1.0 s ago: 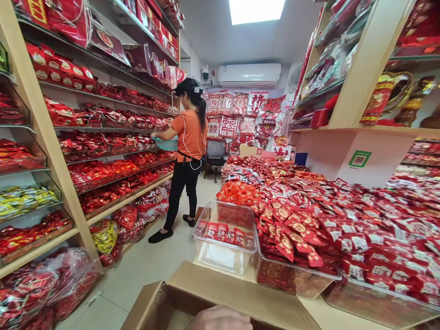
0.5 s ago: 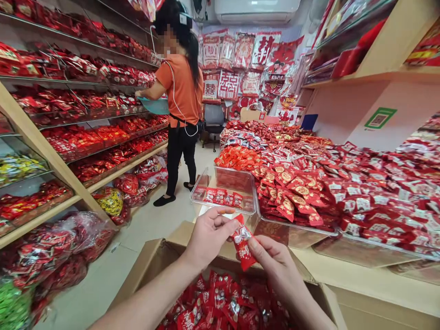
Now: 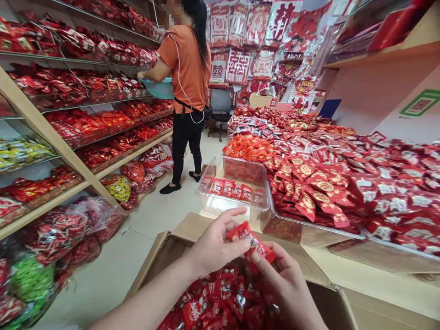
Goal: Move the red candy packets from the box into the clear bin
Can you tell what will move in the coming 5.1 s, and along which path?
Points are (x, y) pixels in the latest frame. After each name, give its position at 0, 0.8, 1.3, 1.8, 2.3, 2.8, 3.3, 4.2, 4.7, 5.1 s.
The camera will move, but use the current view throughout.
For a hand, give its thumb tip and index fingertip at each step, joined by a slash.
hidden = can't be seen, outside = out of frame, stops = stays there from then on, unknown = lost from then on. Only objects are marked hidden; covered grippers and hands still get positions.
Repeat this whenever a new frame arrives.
red candy packet: (250, 243) (210, 205) stops
left hand: (251, 243)/(246, 212) (200, 196)/(202, 188) (200, 196)/(203, 188) (200, 196)/(203, 188) (200, 196)/(202, 187) (199, 196)/(203, 188) (199, 196)/(202, 187) (213, 218)/(221, 211) unknown

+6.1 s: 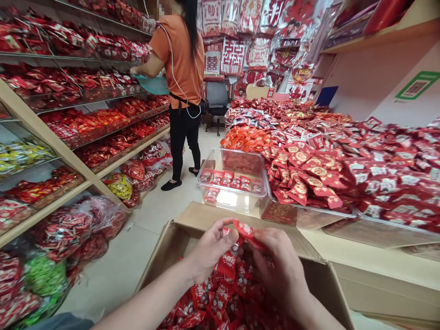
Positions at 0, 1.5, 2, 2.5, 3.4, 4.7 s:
red candy packet: (247, 235) (247, 161) (231, 184) (222, 198) stops
red candy packet: hidden (237, 248) (239, 262) (230, 242) (226, 218) hidden
left hand: (237, 230)/(238, 223) (242, 255)/(245, 239) (241, 271)/(249, 259) (233, 248)/(236, 231) (217, 220)/(218, 205) (221, 229)/(226, 224)
right hand: (255, 250)/(251, 239) (246, 176)/(256, 164) unknown

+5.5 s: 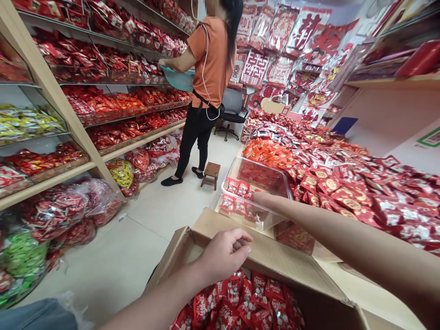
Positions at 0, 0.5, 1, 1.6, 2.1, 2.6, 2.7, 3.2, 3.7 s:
red candy packet: hidden hidden hidden hidden hidden outside outside (326, 290) (308, 271)
left hand: (251, 249)/(254, 246) (250, 250)/(254, 246) (250, 251)/(254, 247) (252, 248)/(254, 244) (254, 245)/(253, 242) (287, 303)/(281, 263) (289, 302)/(283, 264) (281, 263)/(270, 240) (283, 269)/(260, 221)

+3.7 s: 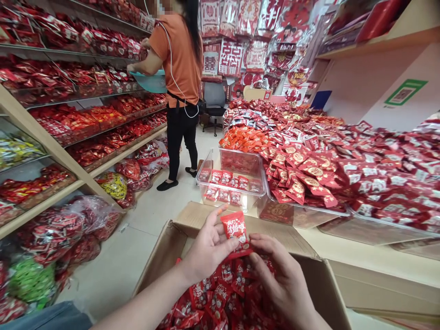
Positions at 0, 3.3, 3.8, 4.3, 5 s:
red candy packet: (236, 235) hidden (235, 202) stops
left hand: (241, 240)/(227, 205) (226, 237)/(236, 232) stops

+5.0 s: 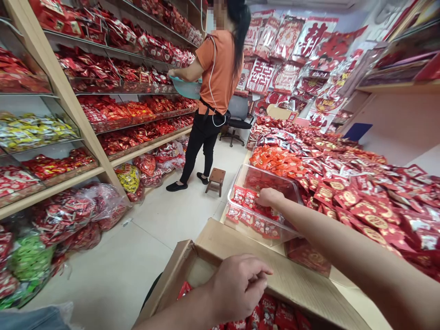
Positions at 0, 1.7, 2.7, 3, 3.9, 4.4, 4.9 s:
left hand: (265, 282)/(275, 277) (265, 280)/(270, 275) (258, 283)/(270, 274) (258, 283)/(269, 275) (316, 268)/(304, 232) (302, 279)/(299, 266) (306, 287)/(300, 281)
right hand: (257, 202)/(262, 199) (253, 198)/(256, 197) (253, 210)/(256, 206) (254, 202)/(257, 199) (345, 262)/(323, 239) (329, 282)/(320, 288) (320, 276)/(316, 283)

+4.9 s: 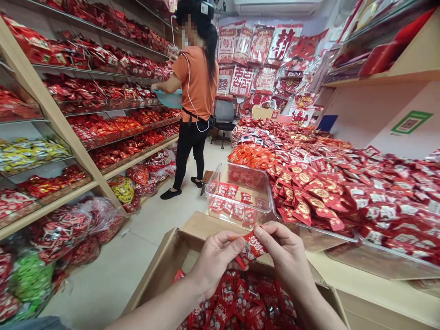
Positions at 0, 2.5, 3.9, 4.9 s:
red candy packet: (250, 247) (241, 194) hidden (239, 197)
left hand: (247, 241)/(249, 241) (218, 230)/(224, 227) (220, 232)/(226, 229) (220, 233)/(225, 230)
right hand: (258, 234)/(258, 240) (235, 191)/(239, 190) (226, 208)/(226, 202) (247, 214)/(247, 210)

